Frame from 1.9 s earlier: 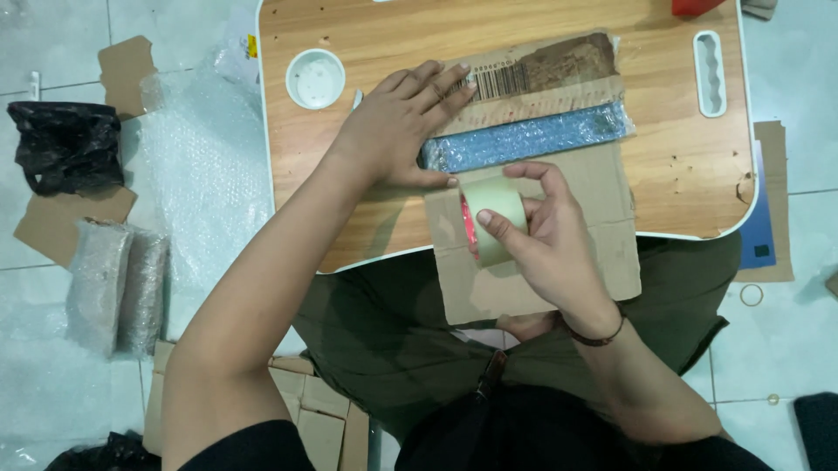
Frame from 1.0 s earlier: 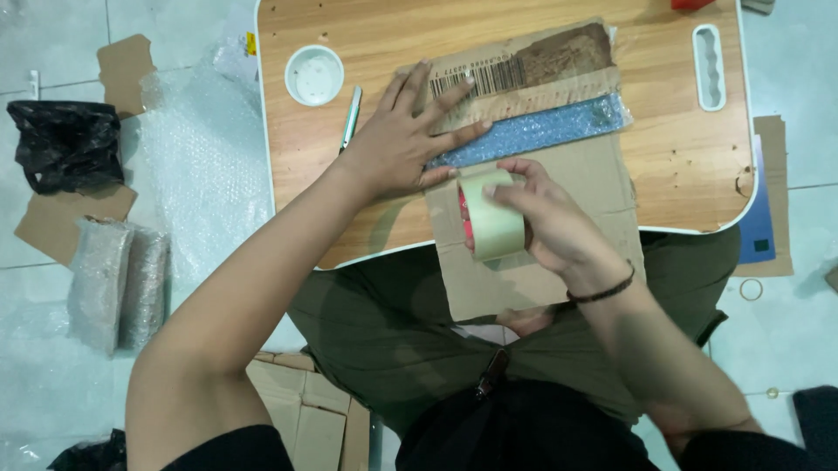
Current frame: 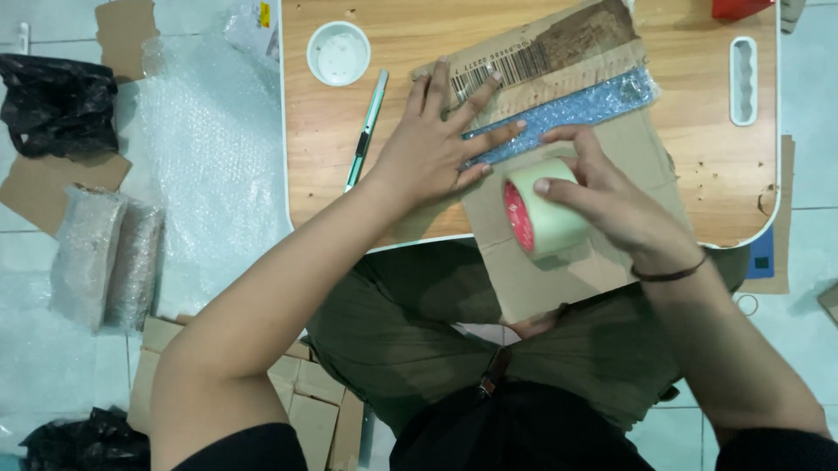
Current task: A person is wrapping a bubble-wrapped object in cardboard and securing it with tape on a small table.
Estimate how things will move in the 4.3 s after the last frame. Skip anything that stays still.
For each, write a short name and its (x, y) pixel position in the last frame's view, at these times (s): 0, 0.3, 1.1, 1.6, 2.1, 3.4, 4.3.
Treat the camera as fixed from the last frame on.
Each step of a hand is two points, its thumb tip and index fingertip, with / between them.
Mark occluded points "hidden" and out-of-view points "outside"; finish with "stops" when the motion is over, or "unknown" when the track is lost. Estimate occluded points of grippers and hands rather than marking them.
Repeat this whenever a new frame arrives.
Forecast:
clear tape roll with red core: (545, 209) (548, 204) (550, 216) (548, 217) (548, 217) (574, 240) (680, 213)
teal utility knife: (367, 131) (367, 131) (390, 112) (368, 119) (516, 134) (481, 60) (501, 98)
left hand: (492, 162)/(522, 121) (489, 161)/(517, 119) (440, 150)/(442, 102) (346, 150)/(335, 121) (446, 143)/(456, 146) (509, 123)/(453, 61) (495, 161)/(460, 86)
right hand: (546, 184)/(546, 135) (548, 209)/(529, 146) (551, 198)/(516, 159) (549, 205)/(516, 164) (543, 203)/(516, 167) (574, 225)/(538, 184) (695, 203)/(702, 145)

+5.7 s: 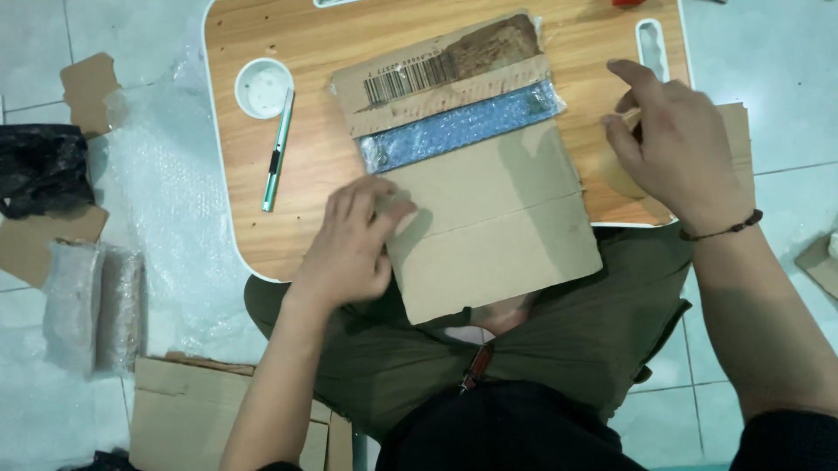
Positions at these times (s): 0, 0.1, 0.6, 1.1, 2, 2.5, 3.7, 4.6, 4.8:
clear tape roll with red core: (631, 160) (632, 160) (630, 154) (636, 156) (679, 127) stops
printed brown cardboard sheet: (471, 170) (473, 170) (466, 167) (464, 175) (466, 116) (442, 99) (476, 152) (453, 162) (455, 155)
left hand: (376, 250)/(408, 206) (387, 276)/(421, 219) (393, 243)/(400, 221) (379, 235)/(405, 189) (360, 181)/(350, 198) (362, 137)/(341, 127) (367, 170)/(345, 149) (397, 244)/(396, 211) (406, 234)/(399, 206)
right hand: (615, 117)/(618, 64) (623, 108)/(616, 60) (623, 115)/(594, 47) (625, 110)/(594, 43) (546, 151)/(559, 134) (532, 95)/(565, 34) (553, 146)/(568, 131) (526, 216)/(532, 178) (530, 201)/(518, 184)

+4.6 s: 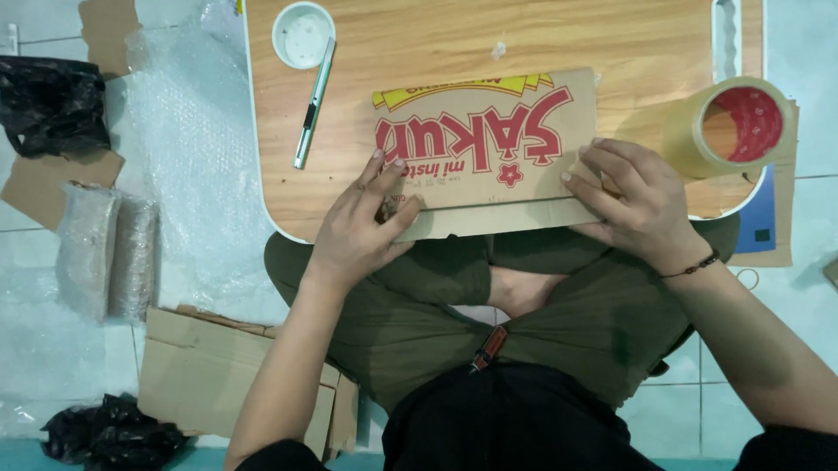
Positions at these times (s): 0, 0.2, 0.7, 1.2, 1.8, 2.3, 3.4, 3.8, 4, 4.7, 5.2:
printed brown cardboard sheet: (486, 152) (490, 144) (498, 137) (495, 131) (496, 129) (496, 122) (494, 109) (489, 102) (489, 96) stops
left hand: (415, 232)/(417, 198) (425, 223)/(421, 193) (419, 197)/(427, 180) (435, 193)/(447, 188) (461, 190)/(466, 165) (476, 178)/(473, 169) (434, 165)/(439, 153) (421, 166)/(434, 159) (416, 159)/(429, 151) (456, 153)/(438, 137) (461, 153)/(444, 110)
right hand: (556, 215)/(567, 175) (561, 198)/(552, 180) (546, 204)/(544, 189) (529, 202)/(526, 181) (517, 205)/(520, 164) (517, 194)/(522, 160) (528, 174)/(531, 162) (566, 167)/(558, 130) (571, 148)/(562, 117) (536, 151)/(533, 103) (538, 131)/(541, 104)

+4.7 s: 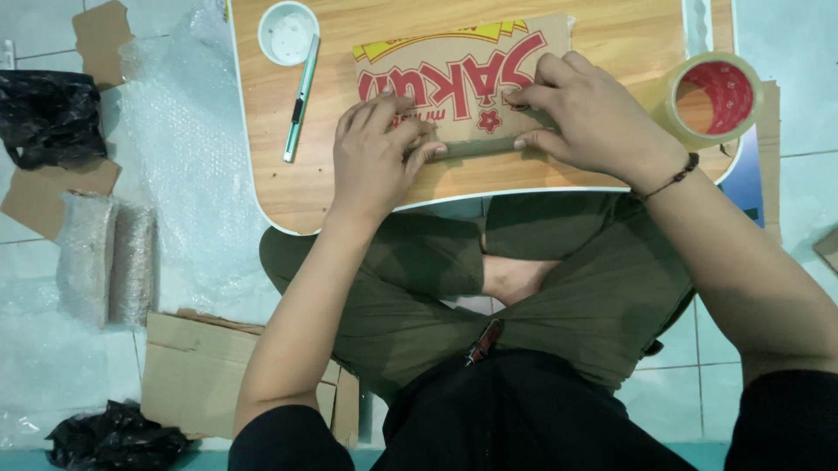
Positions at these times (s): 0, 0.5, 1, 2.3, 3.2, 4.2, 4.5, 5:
printed brown cardboard sheet: (465, 86) (469, 89) (470, 89) (484, 133) (458, 136) stops
left hand: (442, 143)/(426, 129) (449, 144)/(430, 103) (435, 143)/(429, 89) (470, 118)/(448, 59) (466, 205)/(431, 95) (462, 189)/(389, 87) (460, 190)/(416, 84) (460, 190)/(425, 83)
right hand: (521, 140)/(516, 93) (522, 120)/(524, 93) (527, 141)/(495, 11) (537, 102)/(466, 27) (524, 212)/(494, 69) (480, 194)/(484, 78) (473, 196)/(474, 79) (471, 190)/(485, 75)

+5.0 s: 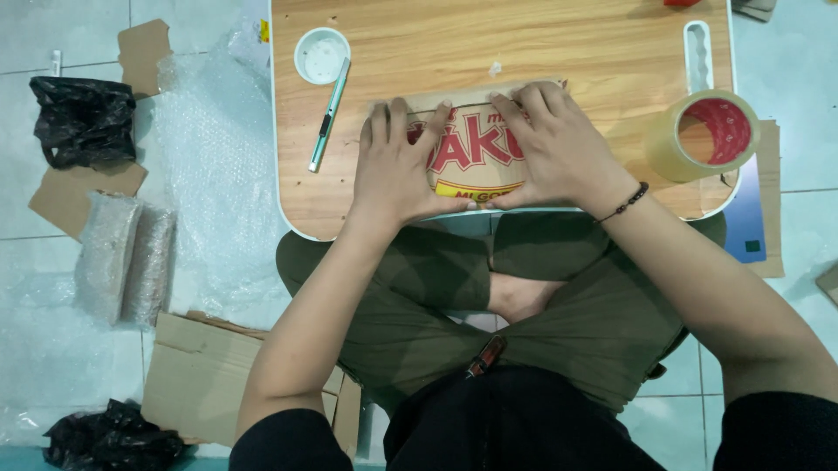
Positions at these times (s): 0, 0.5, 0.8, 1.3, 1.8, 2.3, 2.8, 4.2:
left hand: (471, 202)/(443, 100) (473, 199)/(419, 105) (472, 200)/(421, 102) (470, 202)/(436, 98) (471, 203)/(444, 103) (472, 201)/(444, 104) (464, 205)/(455, 101) (472, 206)/(424, 107)
right hand: (483, 201)/(499, 94) (490, 197)/(515, 95) (489, 197)/(517, 97) (481, 196)/(512, 101) (479, 202)/(500, 96) (480, 198)/(505, 99) (475, 199)/(493, 99) (533, 193)/(596, 106)

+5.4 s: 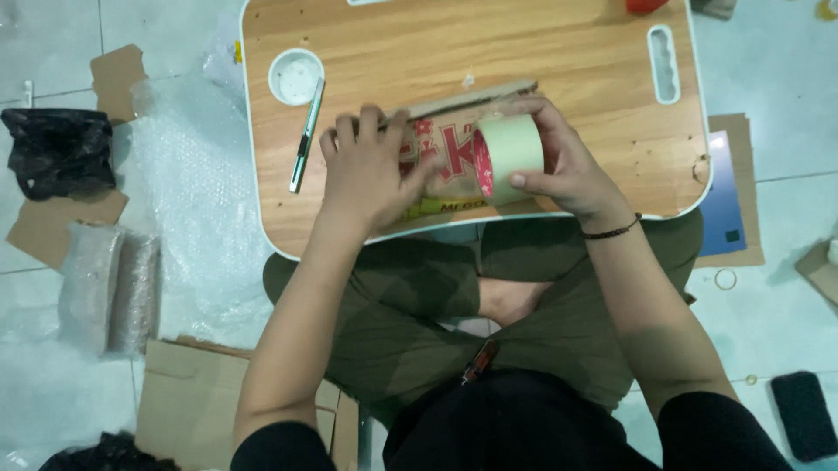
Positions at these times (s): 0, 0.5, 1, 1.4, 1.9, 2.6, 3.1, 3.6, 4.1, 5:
clear tape roll with red core: (508, 160) (510, 163) (509, 138) (531, 125) (531, 100) (551, 187) (535, 220) (554, 176) (579, 90) (576, 72)
printed brown cardboard sheet: (441, 157) (469, 162) (469, 162) (469, 162) (469, 162) (469, 162) (469, 162) (469, 162) (469, 162) (472, 170)
left hand: (440, 152)/(404, 120) (514, 138)/(499, 92) (496, 70)/(488, 74) (507, 63)/(498, 70) (498, 34)/(491, 47) (529, 68)/(523, 76) (523, 55)/(515, 64) (517, 81)/(503, 86) (507, 93)/(501, 86) (488, 140)/(502, 94)
right hand: (507, 185)/(510, 112) (512, 190)/(510, 114) (483, 179)/(520, 109) (510, 166)/(542, 122) (517, 151)/(581, 79) (532, 214)/(614, 142) (519, 231)/(576, 159) (560, 185)/(613, 87) (613, 53)/outside (596, 30)/outside

